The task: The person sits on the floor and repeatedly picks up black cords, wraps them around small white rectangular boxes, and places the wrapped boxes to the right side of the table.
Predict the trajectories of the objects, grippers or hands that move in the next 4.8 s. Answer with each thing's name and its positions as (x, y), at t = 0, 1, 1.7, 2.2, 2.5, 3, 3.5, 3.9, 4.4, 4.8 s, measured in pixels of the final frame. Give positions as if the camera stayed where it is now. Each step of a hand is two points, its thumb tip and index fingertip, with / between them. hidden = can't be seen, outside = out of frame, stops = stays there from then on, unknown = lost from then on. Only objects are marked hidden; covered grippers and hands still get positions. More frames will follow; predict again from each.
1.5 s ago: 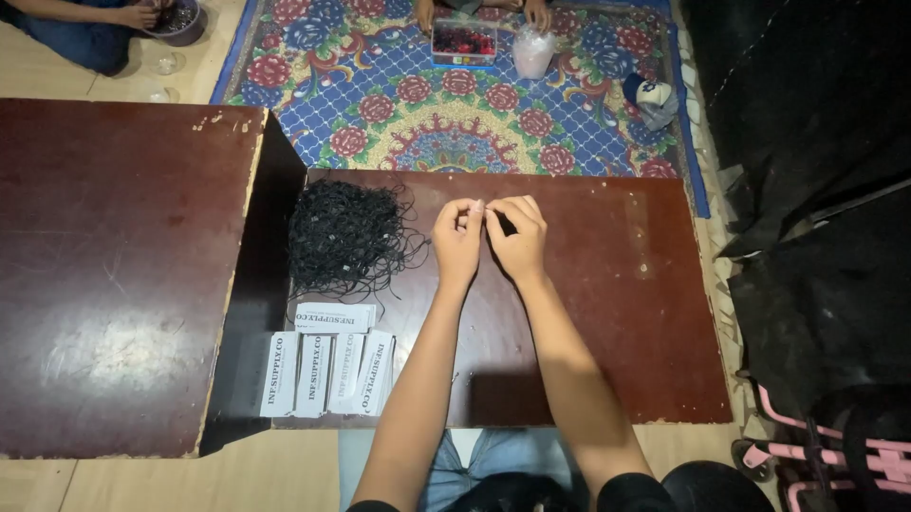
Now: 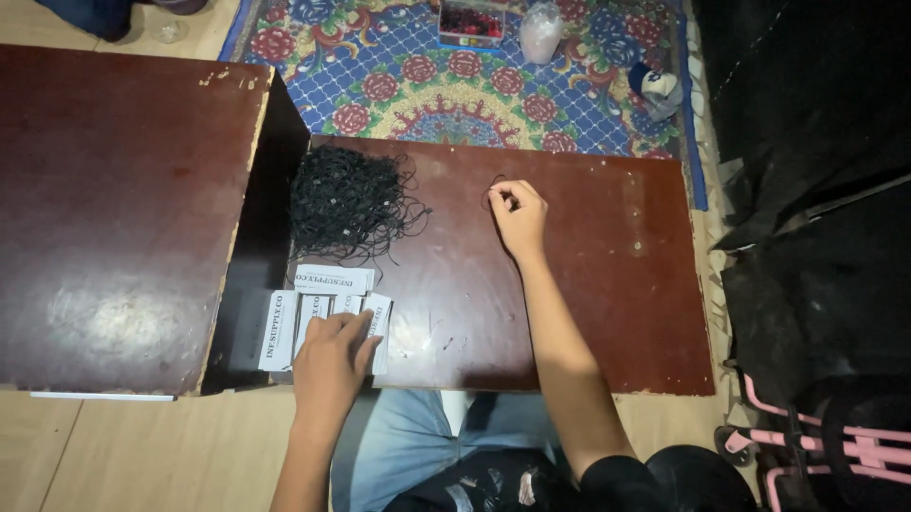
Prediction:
white printed tag: (376, 330) (486, 208) (486, 205) (484, 216) (485, 216) (489, 219) (494, 222) (488, 212) (506, 195) (519, 187)
thin black cord: (491, 185) hidden hidden (499, 180) (499, 179) (500, 179) (499, 179) (495, 180) (491, 205) (495, 214)
left hand: (376, 340)/(368, 315) (485, 210)/(482, 197) (485, 201)/(482, 188) (483, 202)/(478, 191) (486, 201)/(484, 188) (477, 200)/(483, 189) (472, 198)/(473, 200) (459, 195)/(466, 201) (475, 200)/(481, 204) (483, 206)/(487, 208)
right hand: (495, 194)/(491, 197) (493, 196)/(492, 191) (496, 188)/(491, 184) (486, 198)/(480, 192) (489, 196)/(484, 190) (486, 198)/(482, 190) (494, 195)/(478, 195) (491, 195)/(487, 191) (519, 182)/(520, 174) (539, 177)/(539, 170)

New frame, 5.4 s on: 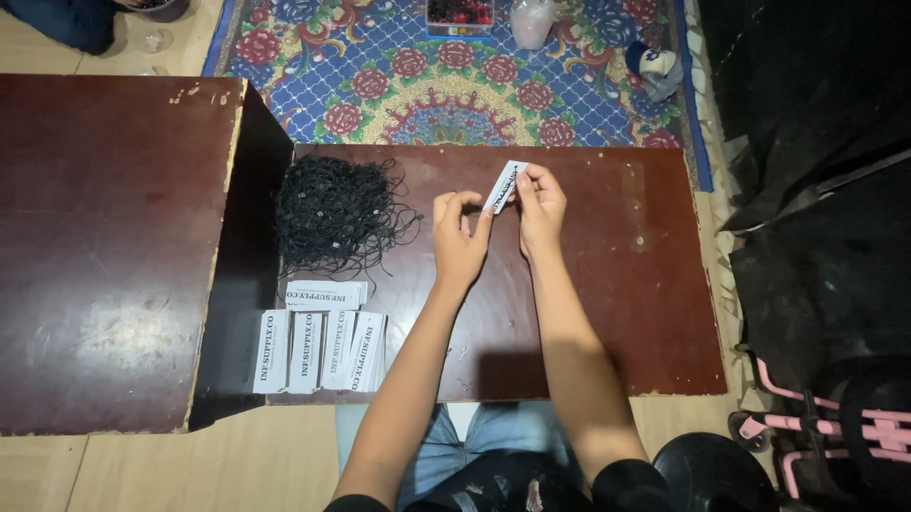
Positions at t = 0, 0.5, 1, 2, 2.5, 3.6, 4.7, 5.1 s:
white printed tag: (504, 188) (495, 189) (510, 179) (664, 165) (684, 181) (664, 201) stops
left hand: (488, 210)/(480, 199) (487, 212)/(492, 205) (486, 210)/(486, 203) (500, 211)/(496, 217) (499, 215)/(498, 218) (459, 195)/(463, 189) (430, 201)/(435, 194) (450, 190)/(469, 209)
right hand: (521, 173)/(517, 166) (506, 178)/(515, 160) (495, 185)/(514, 181) (646, 171)/(661, 170) (675, 183)/(686, 175) (483, 188)/(478, 182) (429, 213)/(437, 214) (467, 198)/(456, 191)

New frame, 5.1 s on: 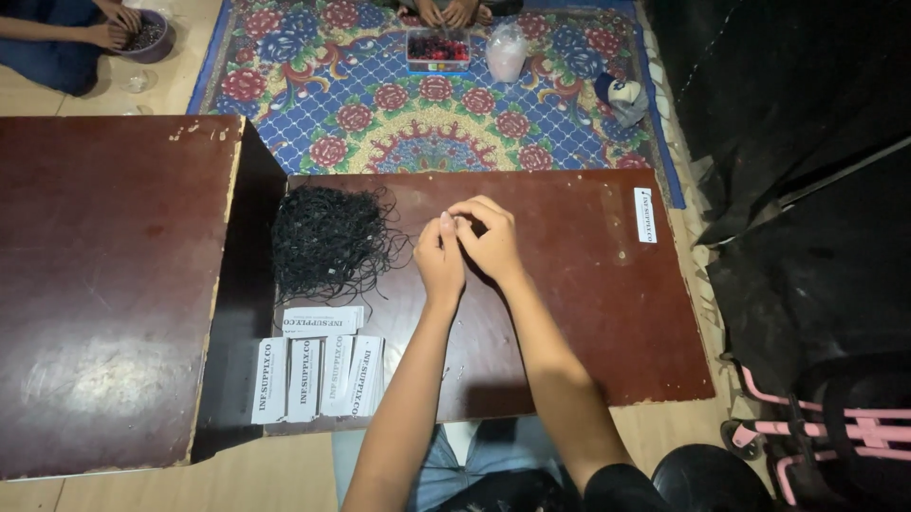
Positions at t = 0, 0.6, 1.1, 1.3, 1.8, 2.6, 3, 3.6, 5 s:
white printed tag: (364, 375) (364, 375) (364, 375) (364, 375) (364, 375) (362, 383) (393, 306) (489, 236) (494, 242)
thin black cord: (453, 218) (457, 227) (456, 230) (471, 212) (470, 219) (469, 219) (469, 220) (470, 213) hidden
left hand: (444, 213)/(462, 230) (405, 221)/(418, 211) (434, 216)/(431, 203) (449, 241)/(430, 251) (461, 220)/(462, 218) (457, 220)/(459, 217) (460, 222)/(459, 210) (462, 223)/(467, 209) (476, 230)/(477, 220)
right hand: (459, 220)/(448, 214) (503, 215)/(502, 225) (483, 216)/(476, 207) (398, 278)/(398, 278) (348, 370)/(345, 344) (364, 362)/(356, 334) (401, 282)/(382, 264) (488, 218)/(493, 192) (488, 225)/(486, 210)

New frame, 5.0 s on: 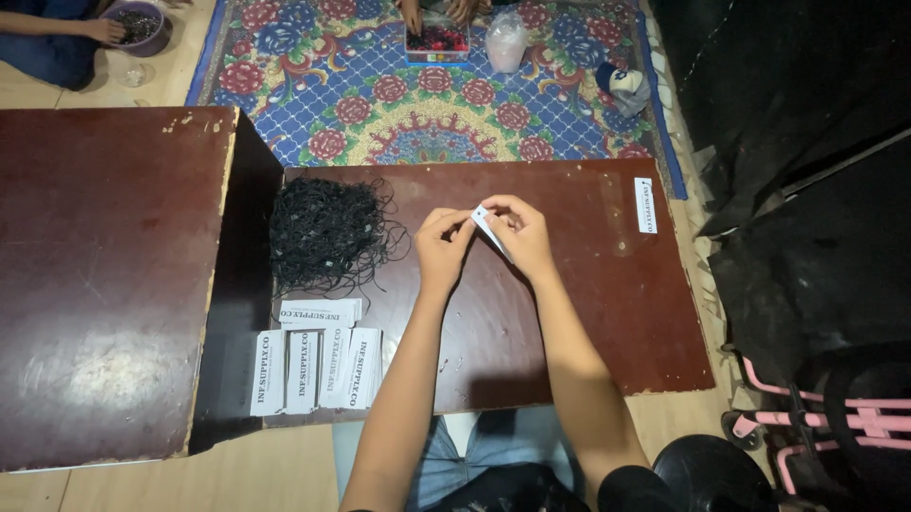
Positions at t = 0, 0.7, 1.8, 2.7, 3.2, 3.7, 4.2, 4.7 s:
white printed tag: (492, 233) (489, 232) (485, 237) (468, 223) (469, 223) (477, 213) (640, 189) (643, 196)
left hand: (475, 221)/(476, 210) (472, 222)/(476, 212) (469, 217)/(475, 215) (443, 209)/(446, 209) (447, 205)/(448, 206) (450, 203)/(449, 202) (452, 204)/(460, 209) (454, 204)/(461, 211)
right hand: (487, 215)/(484, 201) (482, 221)/(475, 208) (483, 218)/(486, 221) (470, 241)/(476, 227) (471, 243)/(474, 223) (479, 231)/(485, 220) (636, 205)/(648, 201) (644, 209)/(655, 206)

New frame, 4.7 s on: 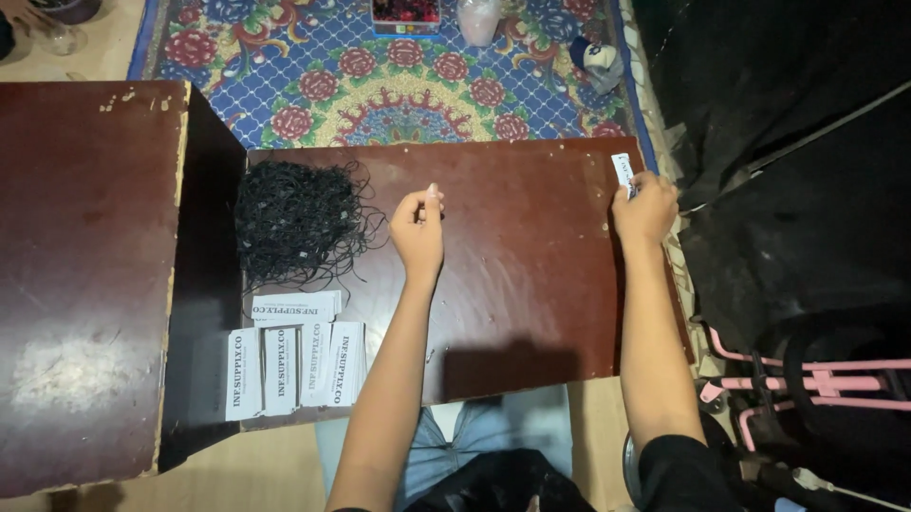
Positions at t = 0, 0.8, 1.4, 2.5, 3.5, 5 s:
thin black cord: hidden hidden hidden (429, 210) (471, 204) hidden
left hand: (434, 188)/(442, 195) (398, 189)/(412, 197) (382, 193)/(399, 196) (411, 189)/(420, 219) (440, 195)/(446, 201) (457, 212)/(462, 199)
right hand: (624, 189)/(635, 186) (427, 219)/(422, 202) (407, 231)/(405, 232) (438, 197)/(433, 195) (507, 173)/(502, 170) (470, 197)/(468, 200)

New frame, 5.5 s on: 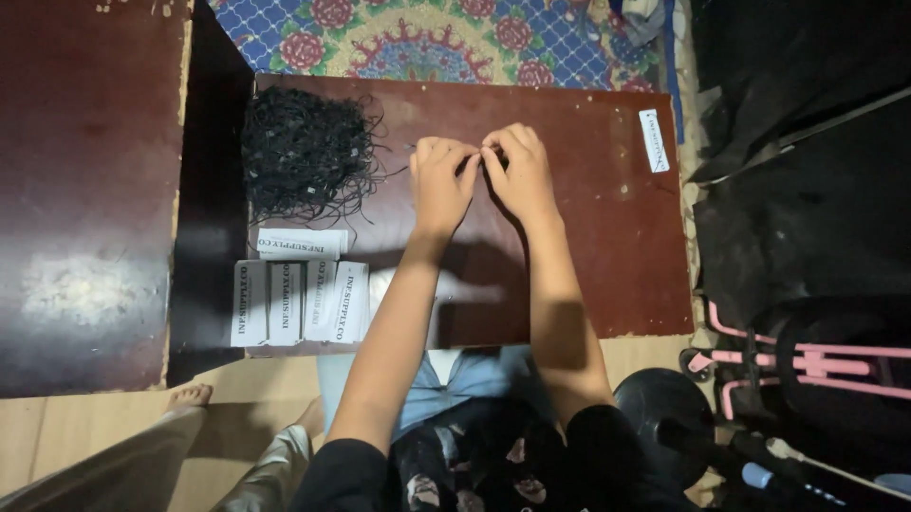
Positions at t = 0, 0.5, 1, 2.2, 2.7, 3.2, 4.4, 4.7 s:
white printed tag: (350, 302) (350, 302) (350, 302) (497, 170) (494, 169) (494, 176) (473, 157) (472, 157)
thin black cord: (410, 148) (400, 159) (397, 162) (409, 152) (412, 149) (412, 150) (452, 142) (453, 142)
left hand: (480, 158)/(479, 157) (471, 154)/(470, 157) (467, 152)/(469, 155) (479, 151)/(481, 147) (477, 152)/(480, 147) (481, 156)/(483, 151) (447, 139)/(451, 136) (450, 140)/(450, 136)
right hand: (484, 150)/(487, 147) (332, 300)/(348, 260) (344, 286)/(333, 255) (497, 145)/(498, 134) (491, 151)/(490, 140) (489, 154)/(489, 149) (492, 158)/(501, 143) (466, 177)/(474, 157)

